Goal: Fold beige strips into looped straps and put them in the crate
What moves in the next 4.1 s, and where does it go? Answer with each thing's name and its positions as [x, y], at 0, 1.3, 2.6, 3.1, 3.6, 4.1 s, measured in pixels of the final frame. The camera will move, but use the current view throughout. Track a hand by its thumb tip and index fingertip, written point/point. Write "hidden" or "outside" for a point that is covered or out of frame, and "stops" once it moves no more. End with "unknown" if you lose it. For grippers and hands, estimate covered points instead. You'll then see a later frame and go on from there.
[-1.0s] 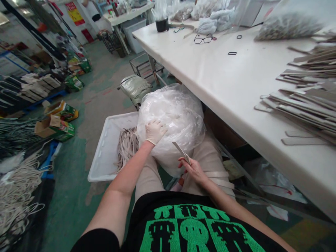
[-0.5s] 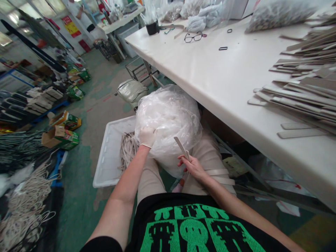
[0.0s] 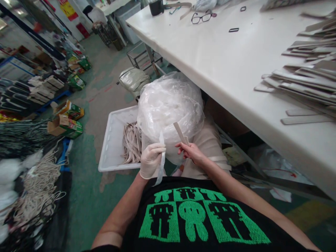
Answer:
beige strip: [180, 134] [188, 110] [155, 167] [146, 152] [149, 146] [147, 146]
beige strip: [219, 166] hidden [199, 162] [205, 161] [207, 163] [203, 166]
translucent plastic sleeve: [162, 160] [155, 150] [149, 155] [158, 166] [155, 161] [145, 159]
left hand: [162, 152]/[165, 150] [140, 173]/[144, 172] [157, 156]/[162, 158] [156, 162]/[156, 156] [160, 164]/[160, 162] unknown
right hand: [178, 143]/[175, 147] [173, 125]/[173, 129] [160, 162]/[156, 163] [149, 160]/[151, 160] [149, 159]/[152, 160] [150, 152]/[153, 159]

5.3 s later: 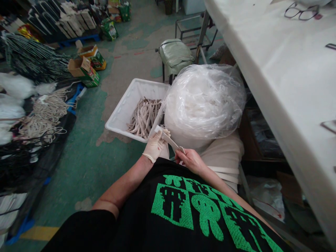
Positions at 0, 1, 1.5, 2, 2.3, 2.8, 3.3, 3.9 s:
beige strip: [173, 143] [166, 144] [160, 135] [163, 143] [166, 144] [175, 155] [175, 155] [169, 154]
beige strip: [226, 176] [223, 169] [221, 166] [220, 167] [221, 167] [225, 177] [227, 182] [205, 149]
translucent plastic sleeve: [159, 131] [141, 126] [138, 120] [146, 132] [150, 132] [154, 139] [153, 138] [158, 135]
left hand: [162, 129]/[162, 130] [154, 131]/[157, 131] [156, 133]/[160, 131] [155, 133]/[158, 131] [159, 135]/[163, 133] [163, 139]/[168, 138] [162, 135]/[165, 138] [165, 136]/[170, 136]
right hand: [175, 150]/[176, 161] [170, 145]/[175, 156] [168, 142]/[173, 153] [169, 146]/[172, 155] [169, 145]/[173, 155] [184, 162]/[188, 171] [181, 163]/[184, 170] [193, 145]/[188, 144]

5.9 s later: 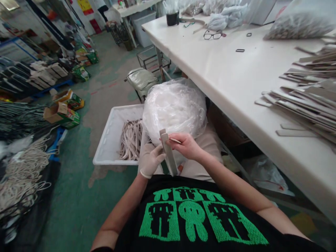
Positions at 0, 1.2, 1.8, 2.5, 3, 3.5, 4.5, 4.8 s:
beige strip: [169, 154] [119, 139] hidden hidden hidden hidden hidden hidden
beige strip: [176, 141] [194, 158] [207, 162] [210, 160] [210, 164] [172, 133] [215, 172] [219, 174]
translucent plastic sleeve: [172, 165] [119, 139] hidden hidden hidden hidden hidden hidden
translucent plastic sleeve: hidden hidden hidden [163, 136] [162, 142] [165, 148] [174, 150] [171, 145]
left hand: [168, 152]/[169, 145] [110, 119]/[109, 122] [173, 120]/[172, 116] [158, 151]/[161, 148] [150, 165]/[148, 147] [169, 162]/[171, 159] [179, 161]/[181, 160] [184, 164]/[183, 162]
right hand: [167, 142]/[163, 145] [145, 164]/[141, 161] [169, 157]/[167, 161] [169, 143]/[165, 150] [159, 140]/[159, 143] [163, 133]/[162, 137] [173, 171]/[170, 173] [172, 168]/[171, 174]

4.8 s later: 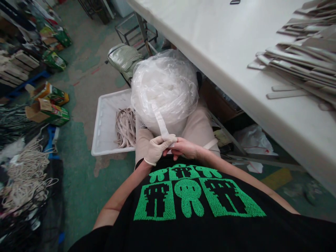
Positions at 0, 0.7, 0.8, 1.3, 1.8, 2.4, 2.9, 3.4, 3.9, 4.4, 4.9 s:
beige strip: [209, 145] [174, 142] [173, 141] [171, 139] [136, 139] [138, 154] [142, 147] [149, 145] [160, 145] [170, 143] [164, 149]
translucent plastic sleeve: [161, 124] [156, 129] [156, 129] [160, 128] [82, 127] [112, 157] [123, 146] [133, 146] [136, 143] [140, 143] [140, 142]
left hand: [175, 140]/[174, 139] [159, 128]/[160, 130] [160, 128]/[160, 130] [164, 129]/[165, 131] [91, 137]/[100, 131] [119, 154]/[121, 152] [135, 145]/[137, 141] [138, 143]/[140, 140] [136, 143]/[139, 137] [140, 143]/[145, 137] [144, 142]/[149, 136]
right hand: [164, 146]/[164, 152] [178, 148]/[181, 156] [177, 147]/[180, 154] [175, 145]/[178, 152] [159, 146]/[160, 150] [147, 153]/[153, 157] [149, 147]/[144, 144] [153, 145]/[147, 138] [166, 155]/[163, 153] [175, 153]/[169, 155] [164, 155]/[161, 159]

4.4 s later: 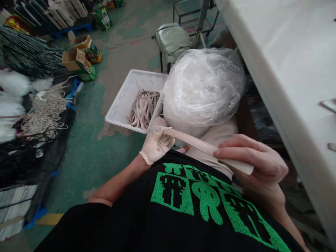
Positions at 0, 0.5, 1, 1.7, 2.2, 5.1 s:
beige strip: [202, 146] [191, 148] [175, 139] [175, 153] [194, 127] hidden
translucent plastic sleeve: [162, 130] [163, 130] [163, 131] [170, 150] [184, 156] hidden
left hand: [162, 130]/[169, 126] [166, 131]/[173, 128] [180, 140]/[185, 142] [144, 117]/[147, 113] [187, 135]/[192, 136] unknown
right hand: [221, 160]/[214, 159] [202, 155]/[195, 158] [187, 148]/[183, 151] [220, 152]/[214, 159] [210, 102]/[198, 107] outside

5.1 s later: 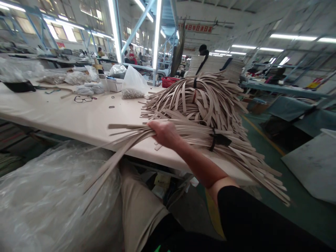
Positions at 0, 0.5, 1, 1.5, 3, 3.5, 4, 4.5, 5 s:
bunch of beige strips: [139, 133] outside outside outside [137, 196] [131, 203] [98, 217] [89, 225] [72, 220]
translucent plastic sleeve: hidden hidden hidden hidden hidden [77, 234] [72, 251] outside outside
right hand: [150, 133]/[148, 130] outside unknown

